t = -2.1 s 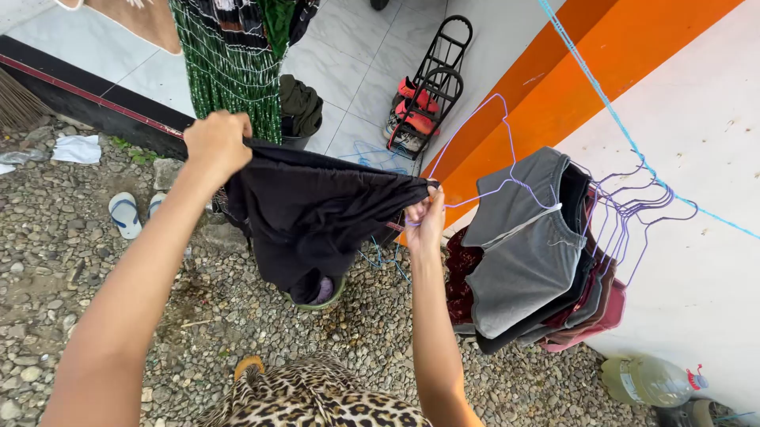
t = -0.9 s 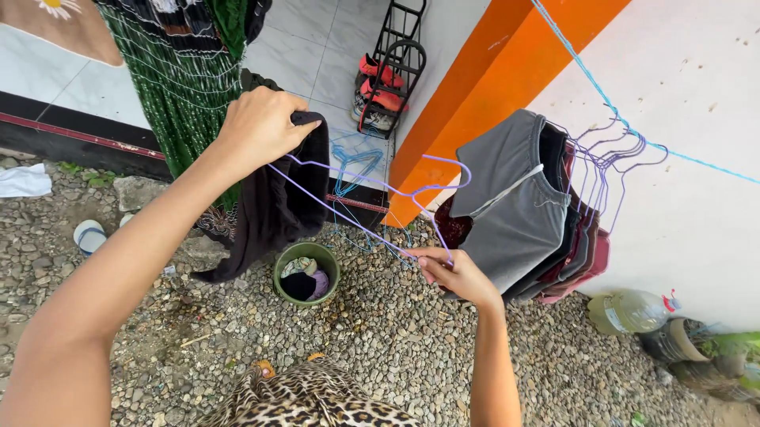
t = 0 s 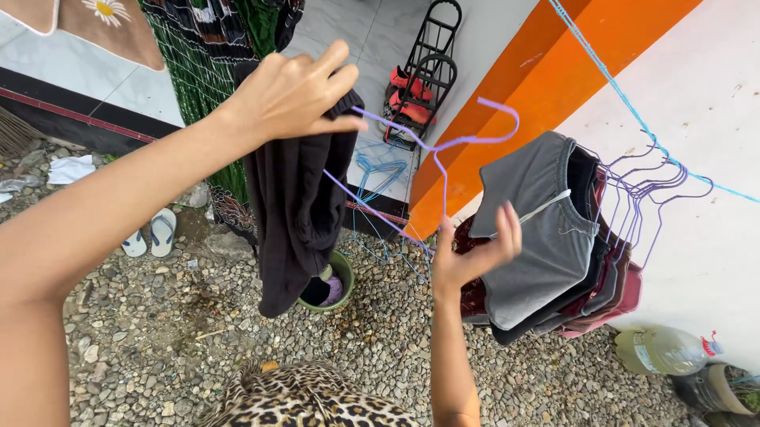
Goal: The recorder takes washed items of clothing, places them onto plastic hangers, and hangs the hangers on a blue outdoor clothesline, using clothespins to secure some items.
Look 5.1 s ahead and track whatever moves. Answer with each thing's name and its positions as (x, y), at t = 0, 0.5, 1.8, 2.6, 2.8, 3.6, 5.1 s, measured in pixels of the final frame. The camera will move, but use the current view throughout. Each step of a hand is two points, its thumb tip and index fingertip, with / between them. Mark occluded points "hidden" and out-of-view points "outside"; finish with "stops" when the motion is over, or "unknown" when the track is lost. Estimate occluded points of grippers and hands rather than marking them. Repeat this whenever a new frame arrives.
black trousers: (297, 202) (280, 180) (347, 222) (408, 256) (440, 259) (476, 261) (476, 261)
purple hanger: (410, 166) (337, 82) (413, 106) (513, 165) (531, 160) (555, 181) hidden
bunch of hangers with grey shorts and dark clothes: (540, 231) (540, 231) (540, 231) (540, 231) (540, 231) (540, 231) (698, 289)
maroon patterned garment on hanger: (470, 279) (470, 279) (470, 279) hidden hidden hidden outside
left hand: (363, 141)/(328, 82) (244, 55)/(202, 43) (313, 181)/(309, 162) (459, 132)/(460, 113) (489, 165)/(490, 144) (521, 246)/(521, 235) (709, 285)/(706, 241)
right hand: (433, 220)/(463, 209) (388, 209)/(399, 200) (488, 126)/(490, 113) (510, 245)/(515, 238) (524, 227)/(526, 222) (549, 231)/(574, 230) (700, 298)/(710, 291)

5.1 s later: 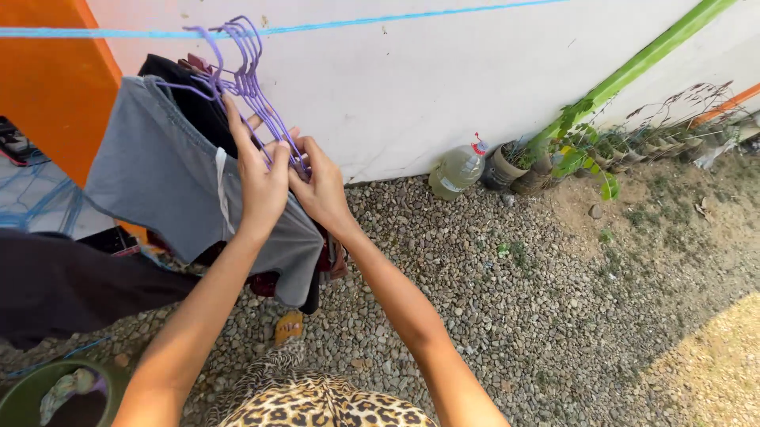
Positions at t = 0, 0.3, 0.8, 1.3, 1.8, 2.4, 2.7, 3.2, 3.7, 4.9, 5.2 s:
bunch of hangers with grey shorts and dark clothes: (214, 184) (346, 178) (520, 181) (577, 172) (575, 131) (576, 94) (546, 110) (532, 130) stops
pink shirt on hanger: hidden hidden hidden hidden hidden (693, 42) (707, 48) (711, 50) (758, 38) (703, 64) (689, 67)
maroon patterned garment on hanger: (264, 282) (293, 217) hidden hidden hidden (588, 139) (557, 139) hidden hidden hidden hidden
left hand: (280, 146)/(225, 99) (405, 159)/(363, 108) (546, 156)/(539, 122) (586, 139)/(574, 123) (586, 117)/(580, 111) (593, 75)/(591, 72) (553, 85)/(545, 81) (647, 83)/(659, 62) (595, 19)/(581, 32) (600, 39)/(597, 41) (611, 38)/(612, 25)
right hand: (284, 166)/(292, 149) (395, 172)/(405, 159) (534, 163)/(546, 157) (586, 156)/(594, 148) (600, 136)/(594, 132) (666, 84)/(661, 82) (672, 76)/(667, 75) (681, 70)/(676, 70) (739, 48)/(736, 49) (614, 90)/(611, 89) (600, 92)/(600, 90)

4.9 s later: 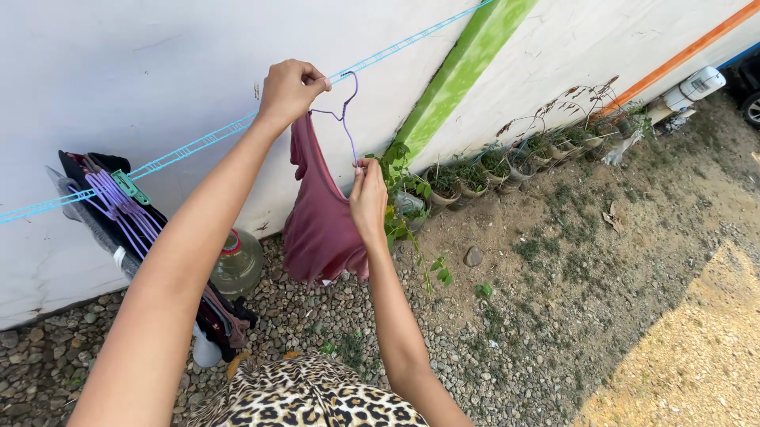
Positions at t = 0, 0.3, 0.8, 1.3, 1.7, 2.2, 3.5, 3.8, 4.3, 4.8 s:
pink shirt on hanger: (321, 213) (325, 201) (303, 184) (299, 169) stops
black shirt on hanger: hidden hidden hidden hidden (202, 268) (252, 249) (223, 176) stops
brown shirt on hanger: hidden hidden hidden hidden hidden (206, 318) (206, 318) (206, 318) (190, 271) (232, 239)
left hand: (324, 83)/(325, 85) (314, 91)/(309, 67) (169, 209)/(177, 203) (138, 202)/(142, 192) (152, 193)/(132, 150) (269, 151)/(273, 124) (176, 156)/(167, 127) (135, 170)/(116, 151) (143, 170)/(137, 172) (140, 174)/(137, 177)
right hand: (361, 166)/(363, 163) (352, 165)/(358, 159) (335, 169)/(344, 146) (213, 244)/(206, 228) (253, 228)/(255, 223) (317, 201)/(319, 198) (210, 207)/(207, 194) (198, 216)/(196, 204) (245, 221)/(241, 219) (286, 185)/(285, 167)

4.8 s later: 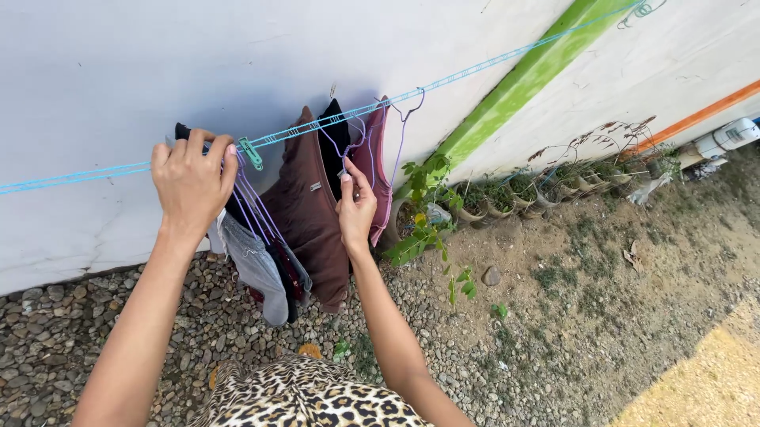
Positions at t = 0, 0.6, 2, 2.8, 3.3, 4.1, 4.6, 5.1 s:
left hand: (231, 147)/(226, 149) (231, 152)/(228, 149) (239, 164)/(231, 159) (248, 173)/(236, 158) (220, 174)/(201, 164) (225, 182)/(207, 175) (232, 175)/(214, 167) (242, 174)/(227, 162)
right hand: (346, 175)/(346, 160) (333, 174)/(335, 161) (335, 173)/(337, 160) (347, 200)/(364, 182) (366, 169)/(380, 155) (357, 146)/(366, 131) (353, 155)/(363, 127) (342, 159)/(352, 132)

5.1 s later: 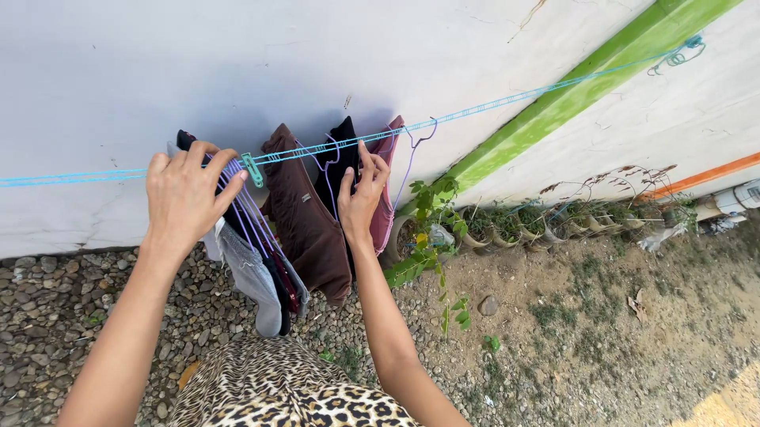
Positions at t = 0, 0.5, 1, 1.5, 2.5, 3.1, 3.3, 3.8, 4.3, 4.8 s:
bunch of hangers with grey shorts and dark clothes: (249, 243) (219, 248) (142, 276) stops
dark grey shirt on hanger: hidden hidden (203, 303) (219, 281) (231, 267) (210, 231) stops
green clothespin: (252, 170) (252, 170) (252, 170) (252, 170) (252, 170) (220, 187) (225, 209) (461, 140) (445, 134) (423, 116)
left hand: (242, 172)/(228, 157) (199, 217)/(197, 198) (175, 217)/(156, 190) (221, 146)/(227, 144) (225, 194)/(221, 167) (228, 174)/(237, 169) (230, 170)/(238, 154) (232, 190)/(237, 180) (236, 182)/(241, 173) (122, 166)/(119, 153)
right hand: (350, 169)/(364, 142) (229, 200)/(249, 176) (205, 193)/(210, 182) (258, 261)/(267, 248) (258, 204)/(261, 195) (226, 194)/(230, 179) (228, 224)/(238, 216) (478, 144)/(479, 138) (460, 126)/(451, 115) (207, 236)/(209, 222)

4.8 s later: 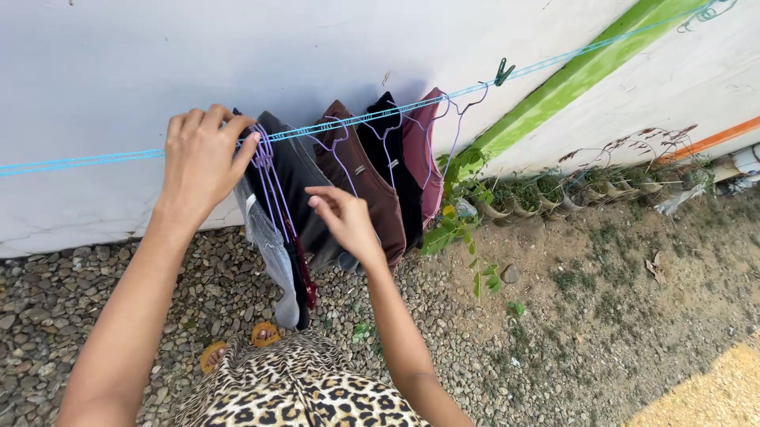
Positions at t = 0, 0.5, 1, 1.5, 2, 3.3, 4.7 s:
bunch of hangers with grey shorts and dark clothes: (273, 231) (238, 246) (92, 255) (49, 233) (98, 230) (117, 238) (115, 253)
maroon patterned garment on hanger: (303, 273) (269, 301) (141, 311) outside (179, 189) (153, 183) (212, 213)
left hand: (255, 137)/(249, 127) (205, 200)/(209, 190) (95, 175)/(96, 152) (121, 167)/(125, 161) (108, 193)/(119, 188) (135, 196)/(142, 194) (134, 211)/(144, 211)
right hand: (314, 200)/(310, 188) (249, 212)/(247, 207) (105, 204)/(115, 193) (129, 194)/(127, 199) (250, 209)/(237, 220) (214, 216)/(205, 231) (259, 210)/(246, 221)

